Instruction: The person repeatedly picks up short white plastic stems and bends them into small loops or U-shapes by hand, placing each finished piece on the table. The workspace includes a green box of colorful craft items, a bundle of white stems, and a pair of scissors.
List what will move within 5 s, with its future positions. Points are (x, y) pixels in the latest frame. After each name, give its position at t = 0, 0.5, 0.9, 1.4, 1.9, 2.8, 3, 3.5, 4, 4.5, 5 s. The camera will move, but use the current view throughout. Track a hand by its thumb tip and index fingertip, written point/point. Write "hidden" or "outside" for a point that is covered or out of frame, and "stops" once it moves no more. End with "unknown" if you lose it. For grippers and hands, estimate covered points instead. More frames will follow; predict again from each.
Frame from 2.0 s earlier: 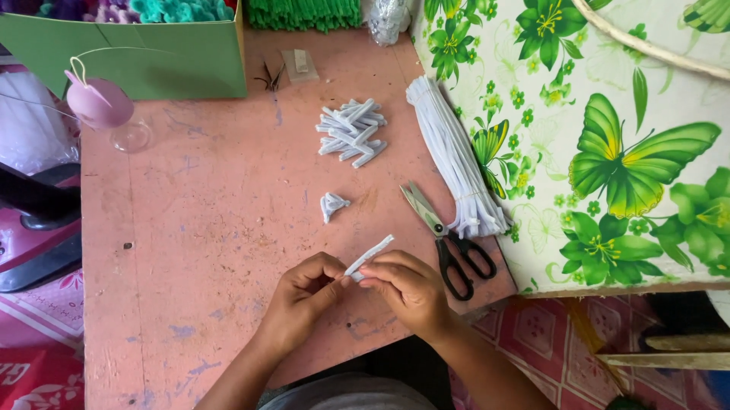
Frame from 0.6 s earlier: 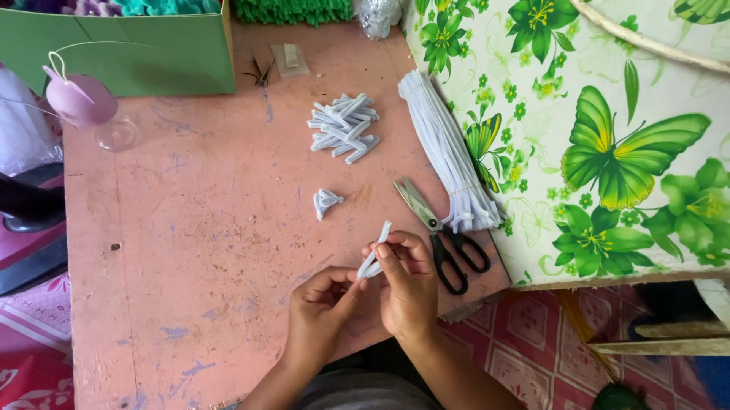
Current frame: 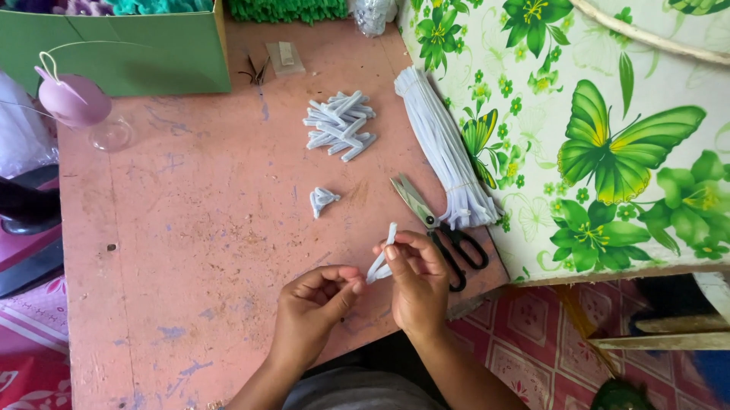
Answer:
short white pipe cleaner stem: (380, 262) (378, 262) (367, 263) (365, 275) (364, 284) (350, 301) (348, 292) (357, 283) (352, 287) (359, 270) (342, 265)
left hand: (359, 287)/(358, 274) (364, 286)/(365, 275) (356, 278)/(358, 272) (356, 282)/(356, 283) (354, 286)/(348, 295) (344, 294)/(333, 307) (349, 297)/(335, 311) (345, 293)/(346, 298) (342, 288)/(341, 292) (362, 288)/(352, 261) (354, 275)/(358, 280)
right hand: (391, 252)/(395, 240) (390, 250)/(395, 239) (386, 252)/(391, 241) (374, 271)/(362, 270) (374, 280)/(364, 257) (357, 301)/(347, 285) (360, 287)/(357, 291) (359, 300)/(356, 270) (367, 291)/(367, 250) (362, 282)/(364, 278) (360, 276)/(361, 269)

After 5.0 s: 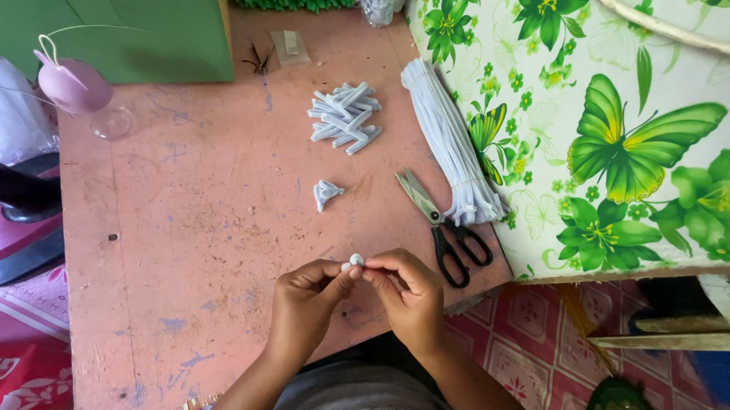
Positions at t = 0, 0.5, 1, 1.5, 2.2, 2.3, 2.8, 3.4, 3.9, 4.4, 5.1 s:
short white pipe cleaner stem: (354, 263) (344, 256) (348, 257) (343, 273) (344, 259) (344, 257) (341, 204) stops
short white pipe cleaner stem: hidden hidden hidden hidden hidden hidden hidden hidden (357, 126) (348, 225) (357, 223)
left hand: (357, 271)/(361, 275) (349, 262)/(352, 261) (357, 282)/(346, 246) (338, 265)/(343, 253) (332, 261)/(339, 254) (341, 267)/(344, 260) (361, 342)/(359, 305) (544, 358)/(459, 216) outside/(370, 308) (362, 245)/(352, 237) (354, 252)/(350, 251)
right hand: (364, 272)/(365, 264) (356, 268)/(358, 264) (363, 263)/(364, 256) (366, 271)/(357, 270) (358, 262)/(358, 258) (357, 263)/(358, 259) (357, 204)/(356, 189) (353, 137)/(360, 128) (372, 148)/(369, 140) (354, 249)/(360, 239) (368, 212)/(373, 200)

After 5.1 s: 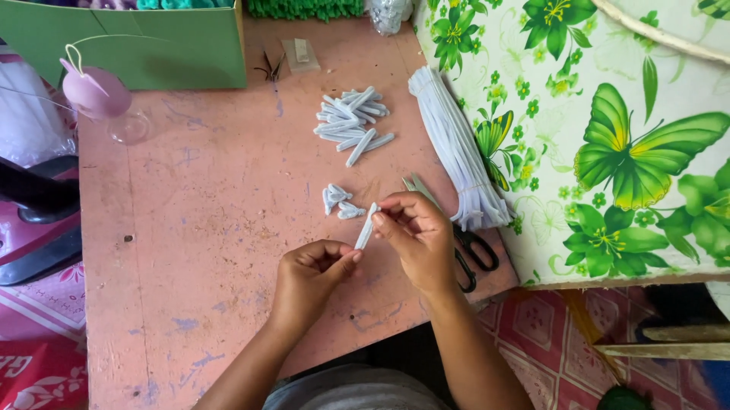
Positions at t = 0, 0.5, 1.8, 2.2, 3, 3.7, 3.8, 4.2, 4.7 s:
short white pipe cleaner stem: (366, 228) (358, 226) (381, 250) (371, 251) (379, 263) (378, 258) (378, 261) (370, 273) (367, 281)
left hand: (363, 256)/(358, 256) (352, 248)/(352, 250) (363, 269)/(364, 272) (352, 264)/(352, 268) (359, 277)/(362, 281) (369, 281)/(369, 282) (366, 279)/(366, 278) (360, 279)/(361, 272) (358, 278)/(356, 285)
right hand: (377, 217)/(382, 205) (364, 249)/(363, 244) (376, 267)/(369, 263) (375, 280)/(388, 255) (368, 284)/(377, 267) (383, 255)/(387, 246) (384, 255)/(389, 245) (378, 271)/(365, 266) (378, 280)/(374, 264)

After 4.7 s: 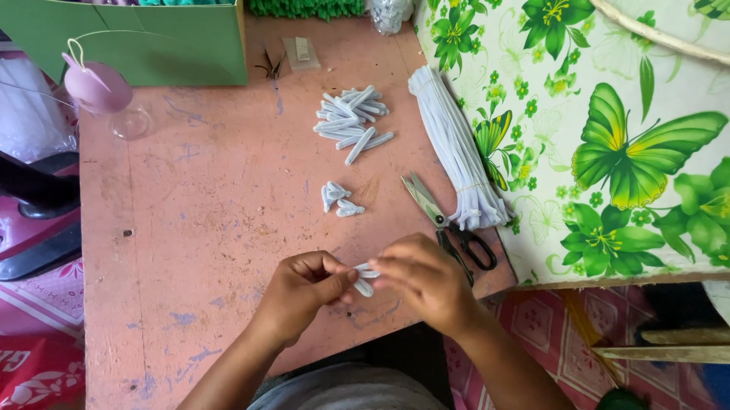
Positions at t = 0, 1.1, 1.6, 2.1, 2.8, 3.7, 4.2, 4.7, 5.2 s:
short white pipe cleaner stem: (364, 278) (362, 305) (368, 276) (365, 282) (357, 267) (341, 262) (344, 259) (345, 239) (335, 211)
left hand: (355, 275)/(353, 282) (360, 289)/(356, 298) (355, 283)/(356, 278) (354, 284)/(357, 284) (357, 277)/(360, 273) (349, 268)/(349, 279) (350, 268)/(345, 248) (313, 239)/(327, 231) (312, 240)/(327, 235)
right hand: (375, 276)/(371, 260) (368, 291)/(364, 282) (364, 287)/(363, 263) (370, 286)/(367, 261) (369, 276)/(367, 267) (355, 276)/(359, 272) (362, 263)/(360, 257) (360, 246)/(357, 237) (348, 157)/(346, 153)

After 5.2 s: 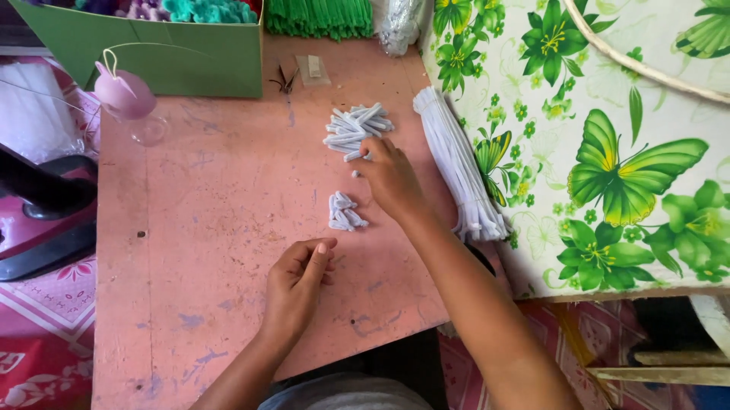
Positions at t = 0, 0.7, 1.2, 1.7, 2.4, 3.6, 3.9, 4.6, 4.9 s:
short white pipe cleaner stem: (360, 164) (382, 255) (378, 251) (371, 247) (388, 270) (394, 271) (386, 270) (387, 273) (379, 280)
left hand: (322, 247)/(335, 243) (372, 283)/(374, 281) (358, 277)/(360, 277) (361, 273)/(364, 279) (361, 284)/(365, 286) (370, 292)/(368, 292) (364, 287)/(367, 291) (370, 291)/(371, 291) (364, 287)/(366, 280)
right hand: (356, 169)/(355, 166) (385, 250)/(391, 236) (397, 242)/(396, 233) (369, 275)/(372, 276) (376, 288)/(373, 278) (378, 288)/(372, 287) (377, 289)/(381, 275) (392, 267)/(396, 260) (387, 280)/(375, 272)

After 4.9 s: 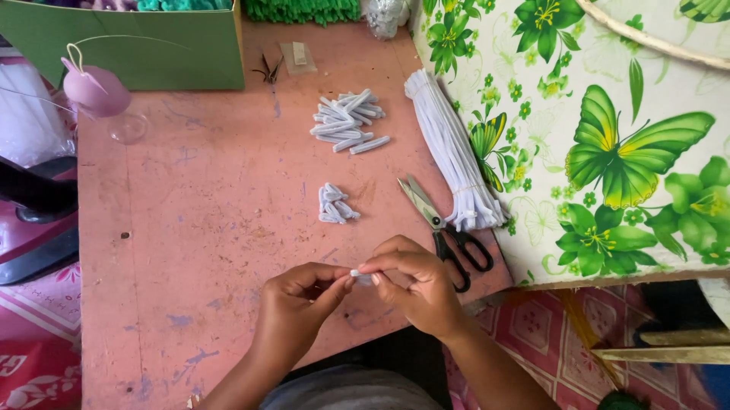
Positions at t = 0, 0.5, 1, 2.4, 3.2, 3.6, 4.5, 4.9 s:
short white pipe cleaner stem: (363, 277) (363, 281) (361, 284) (365, 301) (364, 283) (360, 272) (353, 261) (341, 250)
left hand: (351, 283)/(353, 275) (354, 286)/(352, 292) (355, 286)/(357, 288) (355, 287)/(353, 298) (355, 284)/(356, 290) (348, 278)/(349, 276) (359, 271)/(361, 269) (349, 256)/(347, 265)
right hand: (373, 275)/(360, 267) (377, 276)/(364, 261) (372, 277)/(360, 277) (369, 288)/(358, 276) (364, 280)/(366, 265) (380, 272)/(378, 251) (368, 268)/(365, 266) (364, 266)/(364, 252)

